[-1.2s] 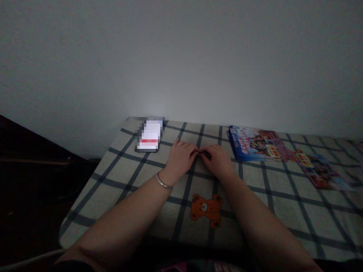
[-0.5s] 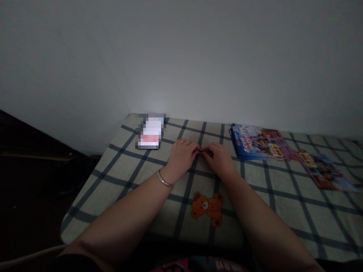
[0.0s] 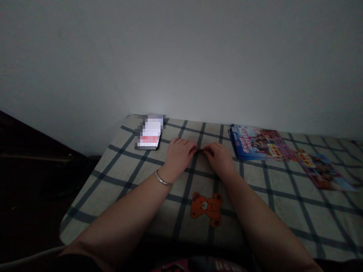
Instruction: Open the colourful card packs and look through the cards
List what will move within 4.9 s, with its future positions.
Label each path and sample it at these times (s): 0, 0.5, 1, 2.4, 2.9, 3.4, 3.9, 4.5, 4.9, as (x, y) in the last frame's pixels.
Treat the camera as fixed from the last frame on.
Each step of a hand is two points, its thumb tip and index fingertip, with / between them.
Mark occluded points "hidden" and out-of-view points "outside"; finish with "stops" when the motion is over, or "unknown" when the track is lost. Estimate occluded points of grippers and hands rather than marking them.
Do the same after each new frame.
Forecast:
folded colourful printed paper: (200, 150) (199, 149) (199, 149) (199, 141) (200, 143) (200, 145) (203, 144) stops
left hand: (196, 150)/(196, 149) (194, 150)/(194, 149) (190, 147)/(194, 146) (183, 136)/(189, 134) (184, 136)/(189, 134) (184, 139)/(190, 140) (195, 147)/(197, 145) stops
right hand: (205, 151)/(203, 151) (206, 150)/(203, 150) (208, 150)/(204, 149) (215, 144)/(209, 141) (216, 145)/(209, 140) (214, 145)/(207, 141) (216, 143)/(214, 136) (206, 146)/(208, 144) (205, 147)/(208, 145)

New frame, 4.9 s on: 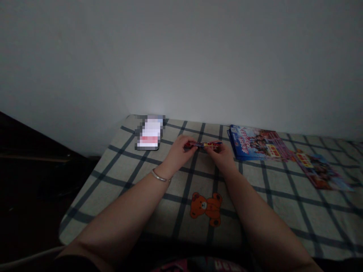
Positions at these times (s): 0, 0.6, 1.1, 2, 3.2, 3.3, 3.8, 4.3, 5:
left hand: (195, 147)/(196, 143) (197, 150)/(198, 149) (197, 150)/(198, 150) (198, 150)/(197, 152) (197, 149)/(197, 152) (197, 149)/(197, 151) stops
right hand: (204, 147)/(207, 146) (201, 150)/(202, 148) (202, 150)/(203, 151) (203, 150)/(204, 151) (203, 149)/(205, 151) (203, 149)/(205, 151) (207, 146)/(205, 149) (211, 143)/(207, 147) (215, 140)/(211, 144)

